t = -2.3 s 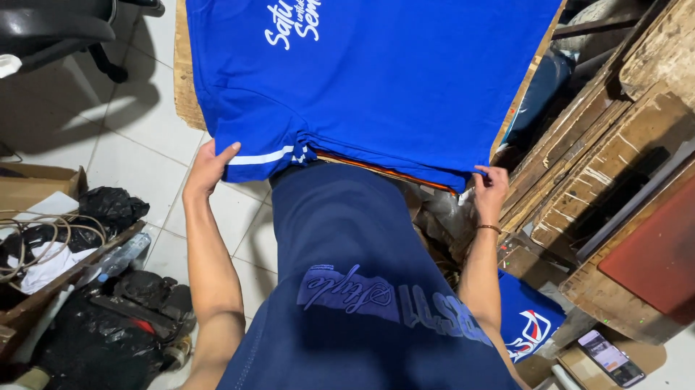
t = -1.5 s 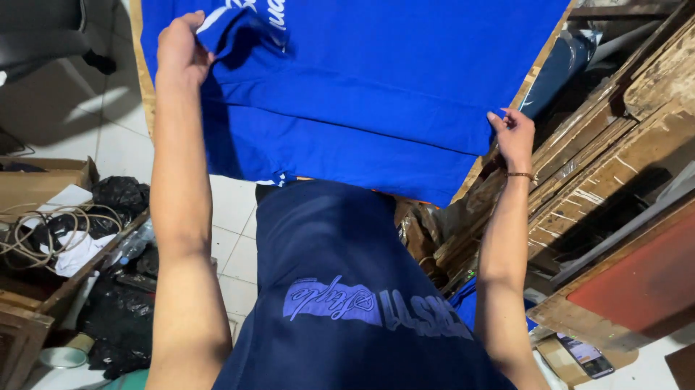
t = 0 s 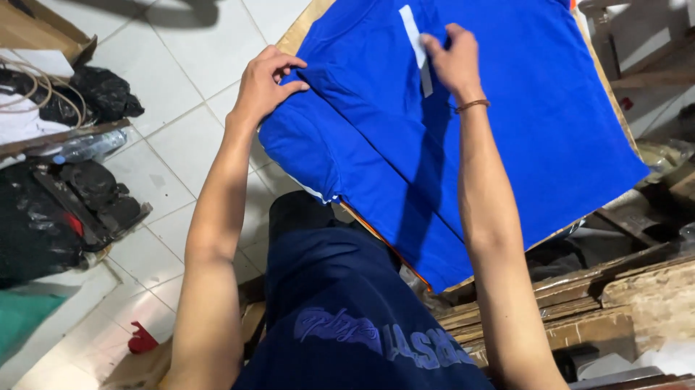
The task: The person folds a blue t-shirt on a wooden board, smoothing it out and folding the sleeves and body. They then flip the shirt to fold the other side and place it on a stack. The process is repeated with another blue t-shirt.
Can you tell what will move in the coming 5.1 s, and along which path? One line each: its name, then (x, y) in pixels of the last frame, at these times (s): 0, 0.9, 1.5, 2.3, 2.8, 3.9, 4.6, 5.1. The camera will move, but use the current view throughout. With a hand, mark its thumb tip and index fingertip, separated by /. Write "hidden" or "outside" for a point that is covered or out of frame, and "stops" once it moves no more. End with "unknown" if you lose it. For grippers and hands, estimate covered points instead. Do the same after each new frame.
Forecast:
blue t-shirt with white lettering and sleeve stripes: (472, 108) (453, 100) (447, 103) (475, 122) (490, 115) (477, 120) (476, 118) (472, 106)
left hand: (308, 88)/(306, 66) (307, 54)/(300, 60) (317, 55)/(305, 56) (439, 137)/(436, 124) (437, 145)/(435, 108) (376, 85)/(346, 50) (367, 94)/(345, 54) (369, 89)/(347, 52)
right hand: (422, 36)/(443, 48) (462, 17)/(463, 24) (463, 153)/(467, 150) (500, 223)/(507, 221) (517, 223)/(541, 226) (499, 222)/(524, 217) outside unknown

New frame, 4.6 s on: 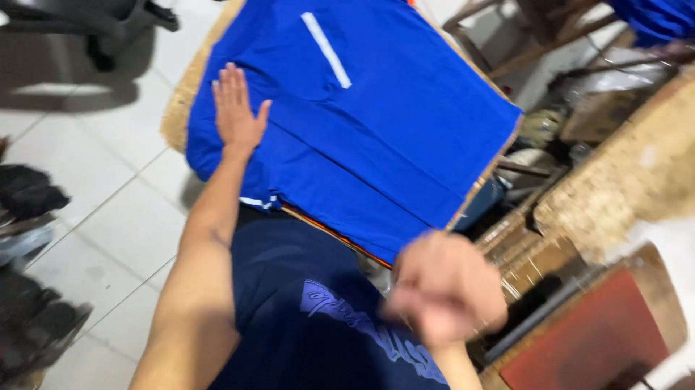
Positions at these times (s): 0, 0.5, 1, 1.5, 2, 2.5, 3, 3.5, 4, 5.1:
blue t-shirt with white lettering and sleeve stripes: (364, 97) (362, 92) (354, 94) (344, 79) (345, 79) (350, 89) (365, 95) (366, 99) (385, 94) (377, 95)
left hand: (269, 100)/(238, 69) (270, 97)/(241, 69) (262, 100)/(234, 73) (258, 99)/(229, 75) (258, 100)/(227, 79) (265, 98)/(223, 74) (279, 108)/(230, 74) (353, 134)/(355, 121) (379, 175)/(380, 140) (225, 118)/(190, 101)

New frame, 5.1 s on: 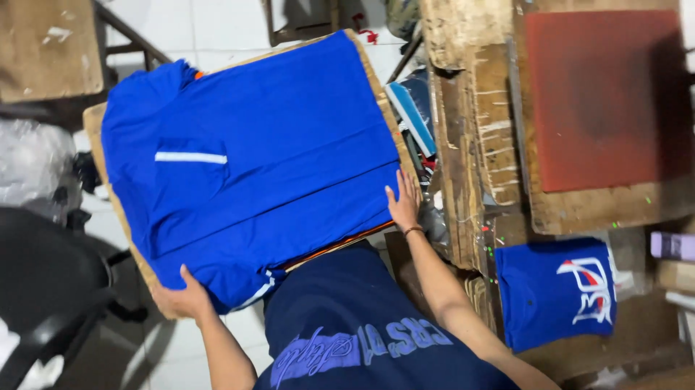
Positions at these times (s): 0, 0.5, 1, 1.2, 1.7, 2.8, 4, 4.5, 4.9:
blue t-shirt with white lettering and sleeve stripes: (250, 146) (250, 146) (250, 146) (250, 146) (250, 146) (252, 144) (266, 167) (239, 172) (236, 171)
right hand: (386, 188)/(399, 171) (384, 194)/(401, 180) (385, 192)/(401, 178) (385, 189)/(404, 176) (382, 186)/(401, 169) (396, 138)/(405, 142) (412, 165)/(425, 159) (249, 178)/(249, 163) (198, 184)/(205, 175)

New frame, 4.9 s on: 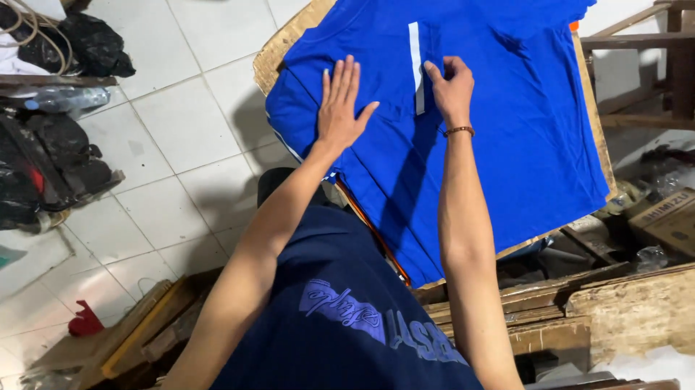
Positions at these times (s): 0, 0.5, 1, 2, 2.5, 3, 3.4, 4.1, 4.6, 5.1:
blue t-shirt with white lettering and sleeve stripes: (451, 114) (444, 114) (441, 117) (470, 123) (479, 117) (512, 121) (504, 139) (463, 147) (457, 142) (452, 142)
left hand: (379, 102)/(357, 63) (360, 86)/(337, 45) (386, 96)/(396, 71) unknown
right hand: (428, 63)/(440, 68) (425, 70)/(428, 59) (361, 117)/(386, 87) (535, 173)/(562, 168) (583, 177)/(594, 171) (582, 188)/(588, 182) (536, 233)/(541, 228) (507, 249)/(511, 246) (496, 247)/(500, 245) (494, 247)/(498, 243)

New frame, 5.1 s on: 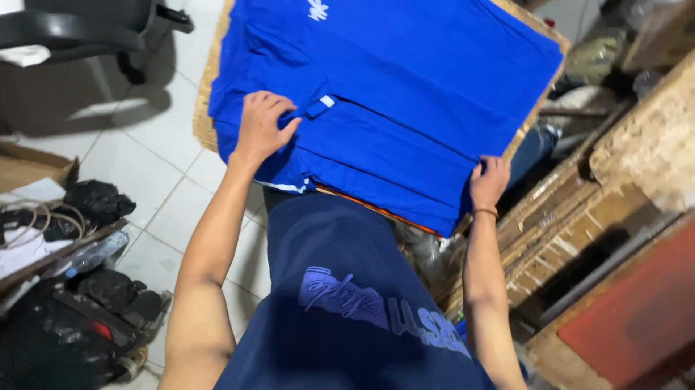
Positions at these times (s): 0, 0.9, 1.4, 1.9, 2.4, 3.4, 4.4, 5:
blue t-shirt with white lettering and sleeve stripes: (375, 97) (371, 99) (371, 97) (374, 89) (369, 94) (320, 80) (329, 89) (357, 98)
left hand: (297, 120)/(297, 111) (359, 133)/(360, 118) (365, 123)/(367, 107) (380, 149)/(385, 119) (264, 93)/(227, 83) (259, 131)/(249, 155) (262, 135)/(263, 139) (255, 131)/(259, 131)
right hand: (481, 165)/(481, 158) (467, 174)/(473, 160) (474, 168)/(485, 159) (439, 160)/(459, 145) (439, 157)/(461, 144) (270, 73)/(267, 38) (309, 101)/(313, 98) (302, 108)/(301, 110)

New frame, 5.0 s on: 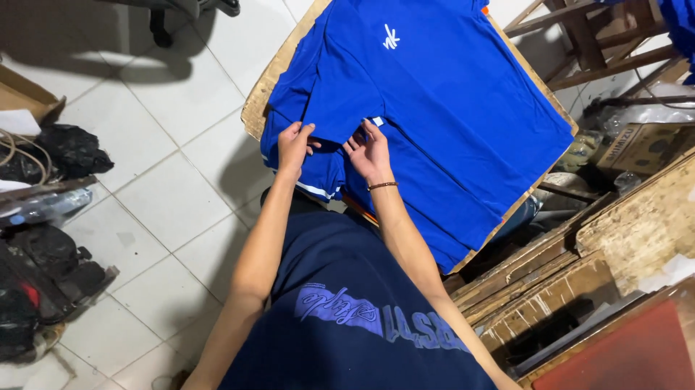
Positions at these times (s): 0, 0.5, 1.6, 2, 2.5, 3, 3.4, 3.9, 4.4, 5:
blue t-shirt with white lettering and sleeve stripes: (418, 125) (416, 130) (424, 130) (426, 121) (420, 113) (420, 114) (424, 120) (433, 118) (454, 112) (424, 122)
left hand: (313, 126)/(315, 128) (309, 123)/(312, 125) (307, 126)/(311, 115) (312, 125)/(316, 121) (325, 89)/(321, 86) (349, 103)/(351, 78) (372, 138)/(374, 101) (456, 179)/(468, 154) (479, 184)/(491, 157) (466, 238)/(476, 234)
right hand: (364, 118)/(360, 120) (361, 124)/(357, 126) (372, 145)/(368, 139) (379, 140)/(374, 136) (378, 112)/(392, 99) (366, 118)/(373, 95) (404, 164)/(423, 145) (480, 192)/(505, 185) (528, 179)/(540, 173) (476, 263)/(475, 256)

